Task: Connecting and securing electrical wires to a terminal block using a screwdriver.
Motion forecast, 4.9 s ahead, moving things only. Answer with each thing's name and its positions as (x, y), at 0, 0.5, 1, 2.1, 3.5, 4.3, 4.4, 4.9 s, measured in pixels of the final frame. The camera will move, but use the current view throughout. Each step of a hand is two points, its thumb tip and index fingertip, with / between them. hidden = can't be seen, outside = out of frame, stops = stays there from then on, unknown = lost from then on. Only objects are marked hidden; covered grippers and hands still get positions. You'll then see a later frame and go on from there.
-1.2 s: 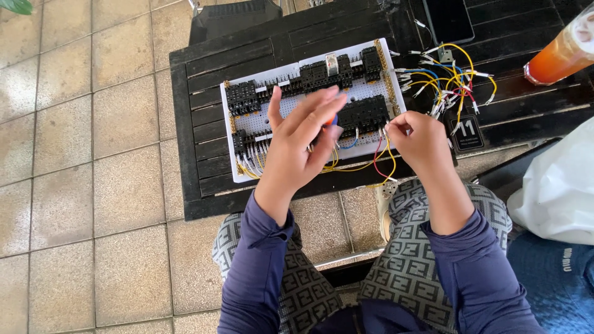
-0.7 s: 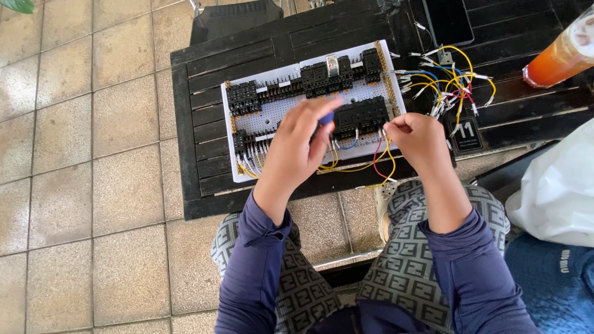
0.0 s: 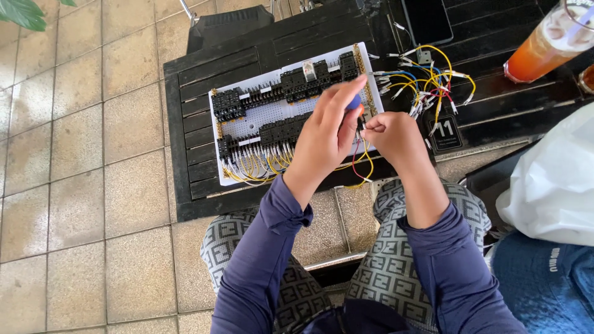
blue and orange screwdriver: (354, 103) (355, 101) (356, 99) (259, 134) (370, 101) (248, 118) (237, 131) (252, 133)
long yellow wire: (342, 166) (337, 170) (340, 168) (292, 181) stops
left hand: (358, 110)/(363, 76) (384, 83)/(372, 73) (363, 106)/(368, 74) (259, 137)/(237, 123) (373, 102)/(378, 82) (227, 111)/(212, 91) (222, 122)/(209, 106) (251, 131)/(246, 121)
right hand: (368, 134)/(366, 128) (365, 137)/(367, 141) (378, 136)/(375, 135) (336, 244)/(336, 241) (365, 138)/(369, 144) (342, 150)/(345, 146) (328, 154)/(329, 154) (305, 151)/(302, 154)

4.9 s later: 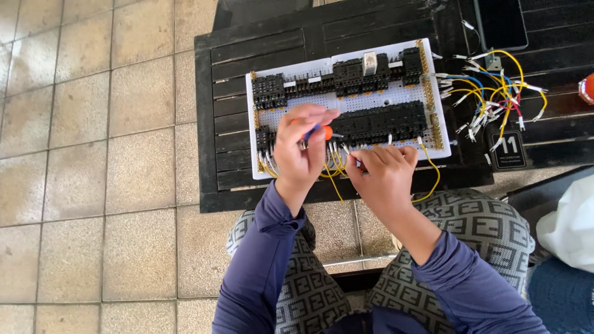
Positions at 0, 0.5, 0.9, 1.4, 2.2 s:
blue and orange screwdriver: (320, 133) (322, 135) (317, 138) (324, 128) (340, 119)
left hand: (318, 130)/(317, 119) (325, 134)/(322, 122) (328, 134)/(325, 122) (337, 126)/(335, 110) (342, 117)/(347, 79)
right hand: (357, 155)/(355, 159) (355, 154)/(353, 158) (351, 153)/(347, 155) (350, 153)/(348, 154) (347, 148)/(351, 165)

